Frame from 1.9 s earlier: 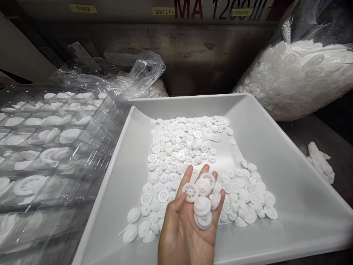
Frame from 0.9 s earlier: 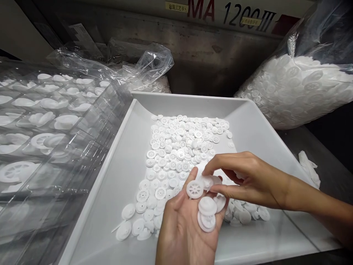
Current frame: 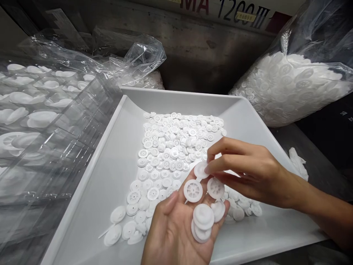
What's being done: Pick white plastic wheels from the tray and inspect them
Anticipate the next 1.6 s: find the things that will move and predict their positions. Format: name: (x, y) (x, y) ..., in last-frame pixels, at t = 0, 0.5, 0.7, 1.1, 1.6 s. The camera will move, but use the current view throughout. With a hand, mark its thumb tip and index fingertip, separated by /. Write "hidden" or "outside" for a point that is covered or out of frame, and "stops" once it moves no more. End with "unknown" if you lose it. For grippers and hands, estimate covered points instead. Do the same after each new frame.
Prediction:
left hand: (176, 183)/(200, 164) (178, 183)/(202, 164) (184, 189)/(200, 164) (175, 184)/(194, 167) (187, 184)/(207, 172)
right hand: (217, 176)/(209, 179) (222, 180)/(211, 185) (216, 177)/(211, 175) (223, 178)/(218, 175) (206, 234)/(187, 209)

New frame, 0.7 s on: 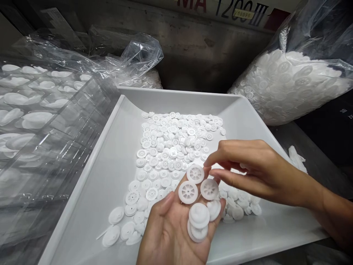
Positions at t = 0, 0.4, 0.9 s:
left hand: (181, 189)/(198, 164) (172, 184)/(192, 167) (184, 184)/(204, 172)
right hand: (213, 176)/(209, 175) (221, 177)/(216, 175) (203, 235)/(183, 210)

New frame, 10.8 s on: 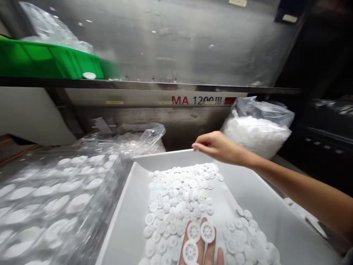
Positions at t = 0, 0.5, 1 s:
right hand: (193, 139)/(198, 141) (268, 75)/(260, 80) outside

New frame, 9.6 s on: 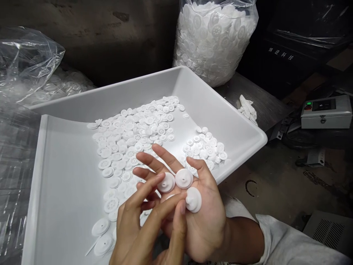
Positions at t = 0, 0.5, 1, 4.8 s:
handful of white plastic wheels: (175, 187) (180, 185) (184, 174) hidden
white plastic wheel: (193, 199) (50, 131) hidden hidden
right hand: (187, 158)/(153, 147) (182, 156)/(171, 157) (180, 148)/(179, 153) unknown

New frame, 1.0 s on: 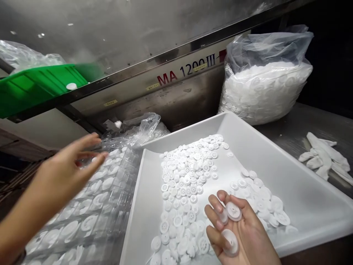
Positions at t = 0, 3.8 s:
left hand: (96, 148)/(100, 142) (201, 136)/(198, 131)

